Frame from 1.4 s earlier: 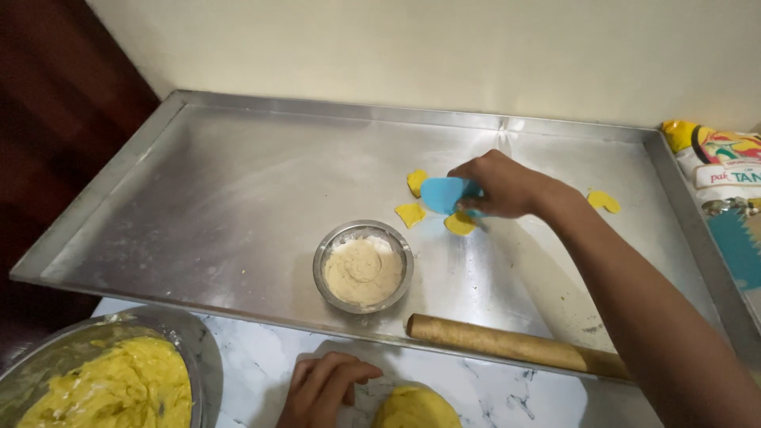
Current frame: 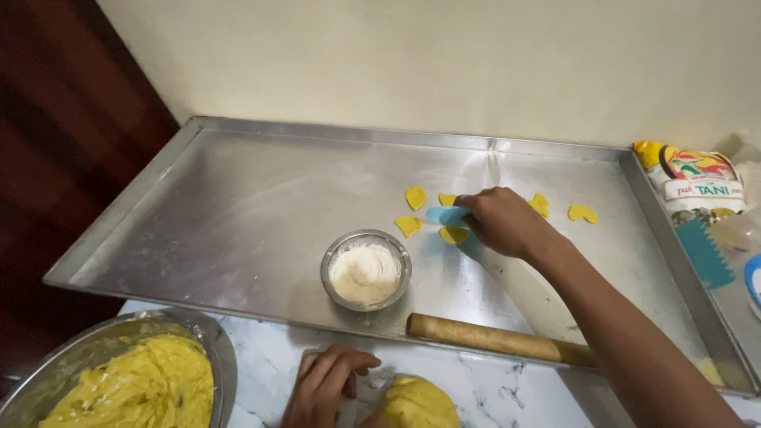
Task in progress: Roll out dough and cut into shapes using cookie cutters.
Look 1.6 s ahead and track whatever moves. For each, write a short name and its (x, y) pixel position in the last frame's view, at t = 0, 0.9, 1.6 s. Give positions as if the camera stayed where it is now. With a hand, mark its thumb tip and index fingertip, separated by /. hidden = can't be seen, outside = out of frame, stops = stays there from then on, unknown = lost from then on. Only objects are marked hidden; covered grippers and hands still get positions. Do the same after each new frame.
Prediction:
blue plastic dough scraper: (449, 216) (705, 225) (719, 283)
left hand: (384, 417)/(372, 365) (365, 382)/(356, 375) (361, 394)/(352, 385)
right hand: (469, 220)/(458, 209) (703, 226)/(739, 200) (715, 303)/(737, 279)

